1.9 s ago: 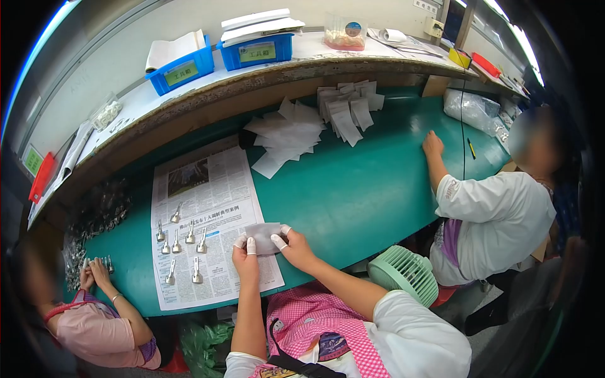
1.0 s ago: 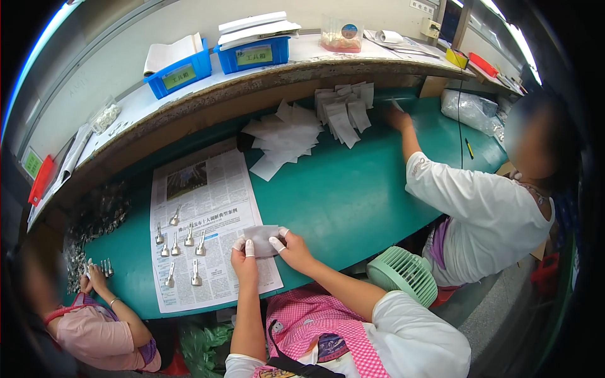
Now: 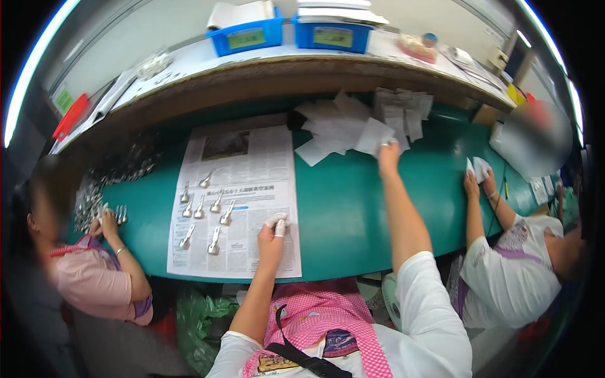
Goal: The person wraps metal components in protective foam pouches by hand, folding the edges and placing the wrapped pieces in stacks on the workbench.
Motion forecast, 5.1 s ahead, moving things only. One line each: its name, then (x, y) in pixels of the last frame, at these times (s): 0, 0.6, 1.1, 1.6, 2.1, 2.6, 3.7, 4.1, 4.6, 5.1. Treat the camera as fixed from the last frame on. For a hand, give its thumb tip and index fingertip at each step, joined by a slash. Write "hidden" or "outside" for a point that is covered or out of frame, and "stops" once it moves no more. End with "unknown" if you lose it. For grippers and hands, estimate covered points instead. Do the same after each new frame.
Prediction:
white foam pouch with component inside: (375, 137) (405, 141) stops
white foam pouch: (314, 150) (314, 150) (314, 150) (312, 153) (297, 168) (268, 215) (276, 222) (276, 221) (267, 215) (268, 220)
left hand: (281, 223)/(284, 217) (285, 223)/(287, 217) (285, 223)/(287, 216) (284, 221)/(286, 215) (278, 218)/(274, 208) (256, 222)/(265, 215) (253, 229)/(243, 223) (290, 238)/(279, 227) (264, 232)/(263, 226) (278, 241)/(277, 233)
right hand: (382, 141)/(383, 141) (410, 140)/(415, 136) (359, 132)/(359, 122) (309, 167)/(312, 162) (295, 183)/(296, 176) (288, 215)/(290, 205) (290, 221)/(292, 221) (287, 223)/(289, 225) (281, 233)/(285, 229) (268, 212)/(263, 204)

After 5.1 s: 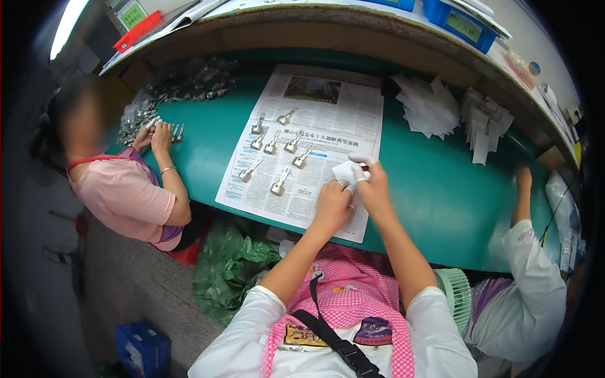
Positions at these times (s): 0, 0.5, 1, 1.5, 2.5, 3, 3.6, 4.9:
white foam pouch: (347, 176) (362, 171) (357, 174) (352, 176) (367, 179) (372, 182) (362, 179) (486, 150)
silver metal component: (302, 159) (301, 162) (313, 152) (373, 184) hidden hidden hidden hidden
left hand: (350, 200)/(353, 191) (349, 204)/(352, 196) (350, 203)/(353, 196) (355, 194)/(356, 189) (357, 186)/(359, 182) (361, 185)/(356, 171) (353, 175)/(354, 170) (358, 183)/(361, 178)
right hand: (356, 166)/(353, 157) (326, 161)/(314, 155) (332, 160)/(330, 153) (383, 201)/(383, 193) (384, 202)/(394, 191) (380, 195)/(381, 185) (374, 184)/(376, 179) (458, 129)/(463, 126)

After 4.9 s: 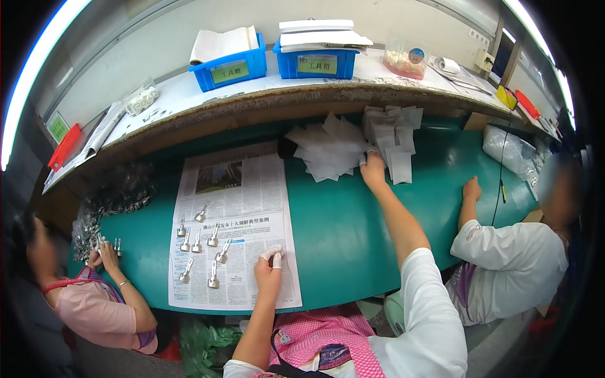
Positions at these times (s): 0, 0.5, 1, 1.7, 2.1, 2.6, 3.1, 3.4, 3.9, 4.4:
white foam pouch: hidden hidden (326, 155) (269, 252) (271, 250) (272, 245) (267, 245) (268, 248) (273, 244) (277, 241)
left hand: (277, 255)/(278, 249) (278, 255)/(279, 249) (275, 254)/(275, 245) (256, 255)/(253, 250) (282, 264)/(274, 256) (277, 259)/(272, 255) (275, 261)/(272, 256) (276, 261)/(275, 256) (277, 265)/(275, 259) (280, 266)/(277, 262)
right hand: (363, 157)/(367, 151) (356, 152)/(354, 145) (331, 153)/(332, 148) (288, 249)/(288, 247) (288, 250)/(289, 249) (287, 253)/(289, 251) (285, 253)/(291, 247) (289, 252)/(292, 244) (247, 250)/(242, 243) (242, 249)/(235, 248)

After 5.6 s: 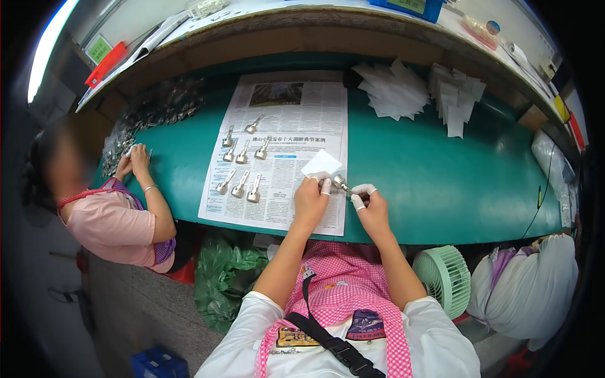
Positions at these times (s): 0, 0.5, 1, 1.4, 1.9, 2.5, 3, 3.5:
white foam pouch: (322, 167) (341, 179) (348, 176) (348, 183) (342, 185) (342, 186) (379, 135) (456, 128)
left hand: (327, 182)/(326, 177) (341, 188)/(340, 183) (344, 181)/(344, 177) (345, 182)/(340, 170) (337, 175)/(336, 169) (321, 161)/(325, 156) (322, 173)/(322, 167) (322, 173)/(324, 167)
right hand: (354, 196)/(356, 192) (350, 188)/(357, 181) (341, 201)/(352, 177) (354, 193)/(356, 178) (353, 192)/(356, 187) (354, 192)/(359, 192) (385, 142)/(388, 138) (461, 135)/(465, 135)

